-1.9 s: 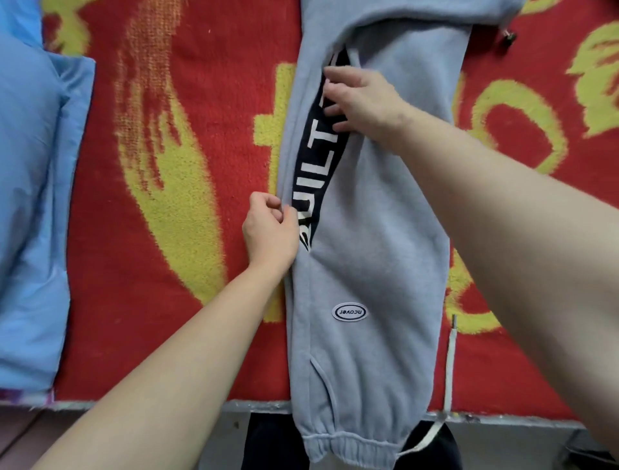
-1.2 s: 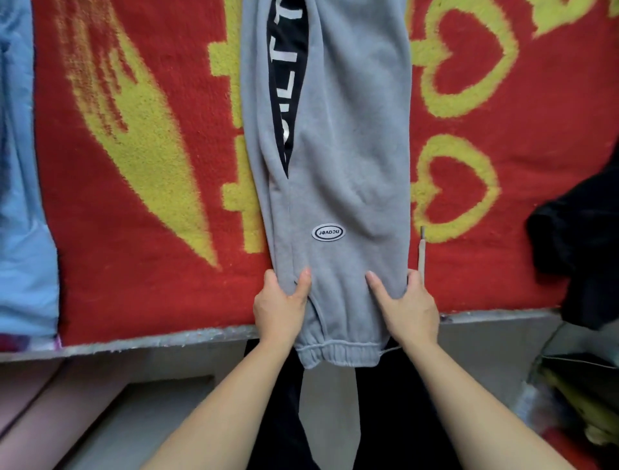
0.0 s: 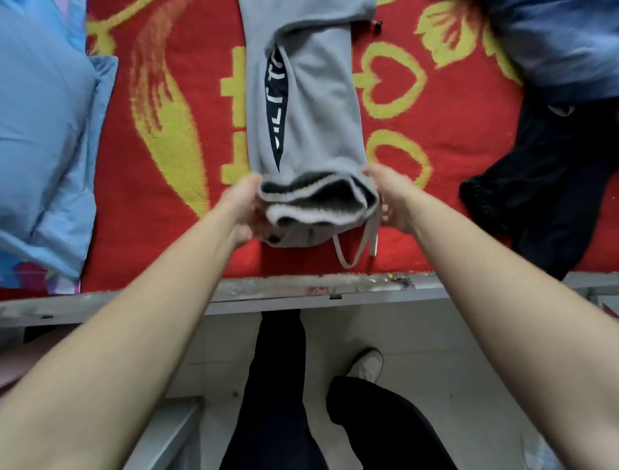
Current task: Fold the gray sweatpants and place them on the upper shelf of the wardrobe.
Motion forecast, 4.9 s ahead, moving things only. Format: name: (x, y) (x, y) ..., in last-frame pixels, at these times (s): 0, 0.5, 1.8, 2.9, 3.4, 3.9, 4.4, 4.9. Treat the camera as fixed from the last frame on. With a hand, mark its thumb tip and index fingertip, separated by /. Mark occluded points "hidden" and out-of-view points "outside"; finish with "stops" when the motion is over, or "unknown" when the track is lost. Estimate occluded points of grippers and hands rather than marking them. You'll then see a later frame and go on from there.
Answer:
gray sweatpants: (309, 126) (304, 127) (315, 150) hidden hidden (312, 129) (308, 183) (311, 182)
left hand: (269, 189)/(277, 193) (273, 165)/(257, 186) (305, 112)/(294, 93) unknown
right hand: (361, 171)/(356, 187) (326, 164)/(365, 170) (363, 64)/(367, 73) unknown

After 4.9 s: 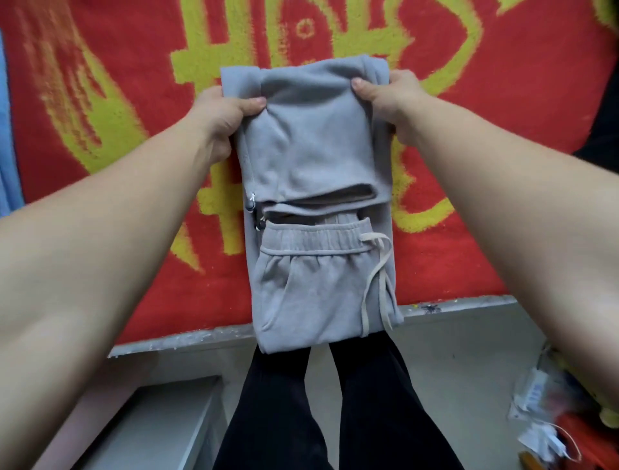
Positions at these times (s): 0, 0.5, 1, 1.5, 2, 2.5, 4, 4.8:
gray sweatpants: (317, 199) (313, 90) (317, 198) (318, 187) (316, 181) (309, 184) hidden hidden
left hand: (270, 109)/(267, 100) outside (256, 270)/(261, 262) (297, 195)/(276, 148) (266, 173)/(221, 170) (262, 194)/(265, 185) unknown
right hand: (348, 81)/(356, 87) outside (381, 252)/(375, 252) (338, 207)/(370, 155) (338, 190)/(416, 151) (365, 168)/(349, 170) unknown

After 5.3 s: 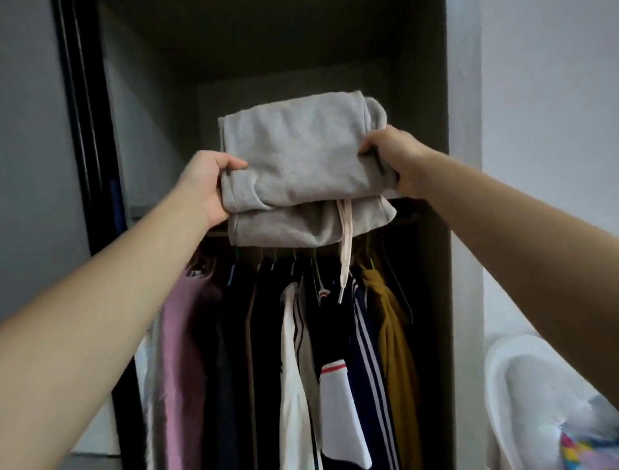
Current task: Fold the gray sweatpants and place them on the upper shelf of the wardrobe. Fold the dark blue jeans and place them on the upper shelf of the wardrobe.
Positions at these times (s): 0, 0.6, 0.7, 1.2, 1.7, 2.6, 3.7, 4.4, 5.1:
gray sweatpants: (305, 167) (319, 129) (324, 128) (345, 175) (345, 183) (351, 182) hidden hidden hidden
left hand: (246, 175)/(257, 163) (287, 131)/(295, 124) (294, 130)/(302, 123) (321, 170)/(323, 172) (332, 181)/(332, 176) (307, 145)/(302, 128) outside unknown
right hand: (361, 151)/(360, 137) (352, 109)/(354, 110) (356, 109)/(360, 107) (371, 163)/(375, 170) (373, 173)/(370, 172) (378, 151)/(385, 134) unknown

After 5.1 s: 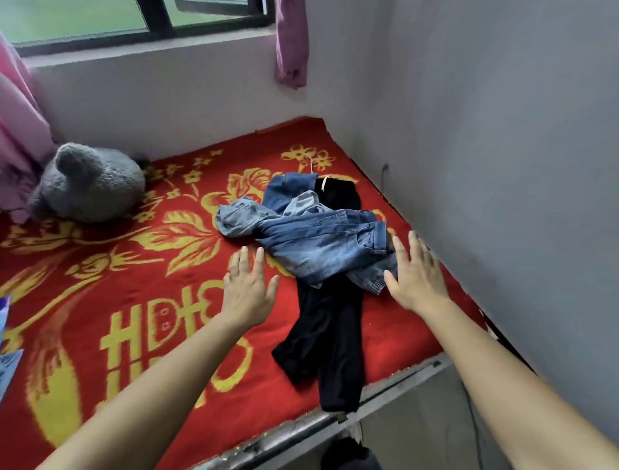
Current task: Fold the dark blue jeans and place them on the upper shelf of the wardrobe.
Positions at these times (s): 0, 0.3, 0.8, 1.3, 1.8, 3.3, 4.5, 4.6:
dark blue jeans: (324, 244) (324, 244) (324, 244) (315, 256) (305, 274) (283, 288) (50, 205) (27, 209)
left hand: (276, 273)/(257, 246) (302, 256)/(286, 232) (332, 258)/(322, 238) (303, 285)/(303, 284) (275, 306)/(274, 301) (264, 342)/(266, 344) outside outside
right hand: (385, 269)/(400, 234) (375, 244)/(386, 221) (374, 248)/(393, 231) (350, 266)/(358, 272) (336, 313)/(342, 307) (333, 291)/(331, 283) outside outside

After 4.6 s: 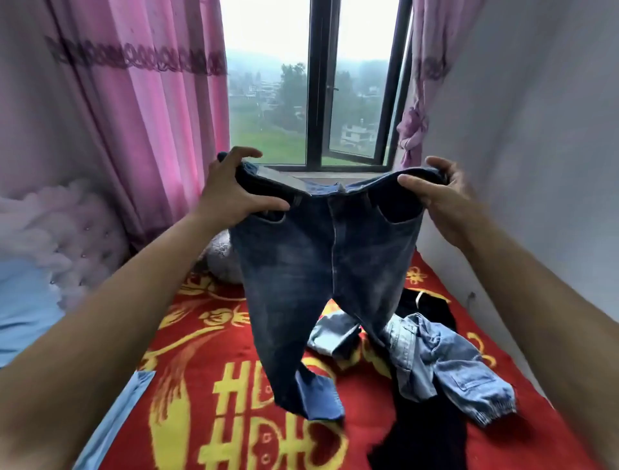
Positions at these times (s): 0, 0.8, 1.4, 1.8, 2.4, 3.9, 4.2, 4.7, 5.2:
dark blue jeans: (324, 266) (281, 319) (278, 402) (288, 387) (269, 152) (281, 446) (283, 440) stops
left hand: (288, 204)/(263, 159) (203, 209)/(220, 187) (232, 365)/(212, 345) (234, 335)/(234, 331) (192, 74)/(200, 87) outside (275, 463)/(274, 439) (289, 438)/(274, 410) (303, 466)/(288, 448)
right hand: (402, 180)/(424, 162) (364, 209)/(356, 200) (323, 357)/(349, 345) (339, 325)/(340, 333) (351, 108)/(343, 87) outside (326, 466)/(328, 440) (312, 433)/(320, 406) (323, 433)/(329, 415)

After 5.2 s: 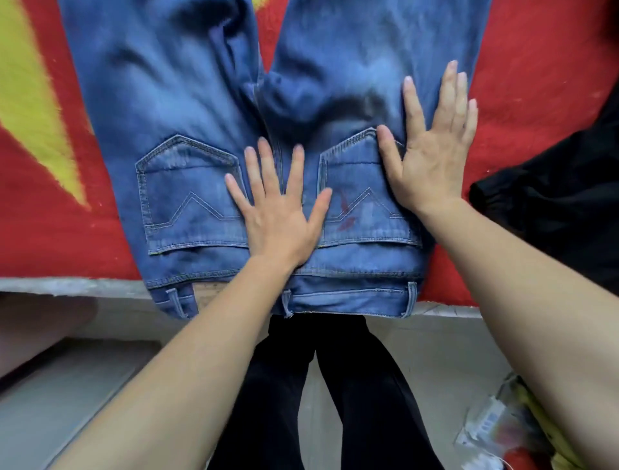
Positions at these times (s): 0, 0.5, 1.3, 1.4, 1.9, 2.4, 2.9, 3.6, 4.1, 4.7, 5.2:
dark blue jeans: (276, 121) (275, 139) (179, 66) (180, 99) (201, 130) (190, 121) (219, 151) (214, 128) (183, 89) (176, 66) (176, 66)
left hand: (323, 182)/(293, 140) (439, 270)/(400, 257) (225, 304)/(214, 305) (183, 297)/(171, 299) (155, 283)/(152, 281) (125, 230)/(128, 237) (135, 248)/(140, 260) (170, 82)/(160, 89) (100, 34)/(96, 31) outside outside
right hand: (385, 125)/(413, 81) (462, 96)/(467, 103) (225, 22)/(218, 24) (136, 41)/(136, 45) (96, 103)/(122, 73) (183, 149)/(214, 101) (256, 229)/(294, 219) outside outside outside outside

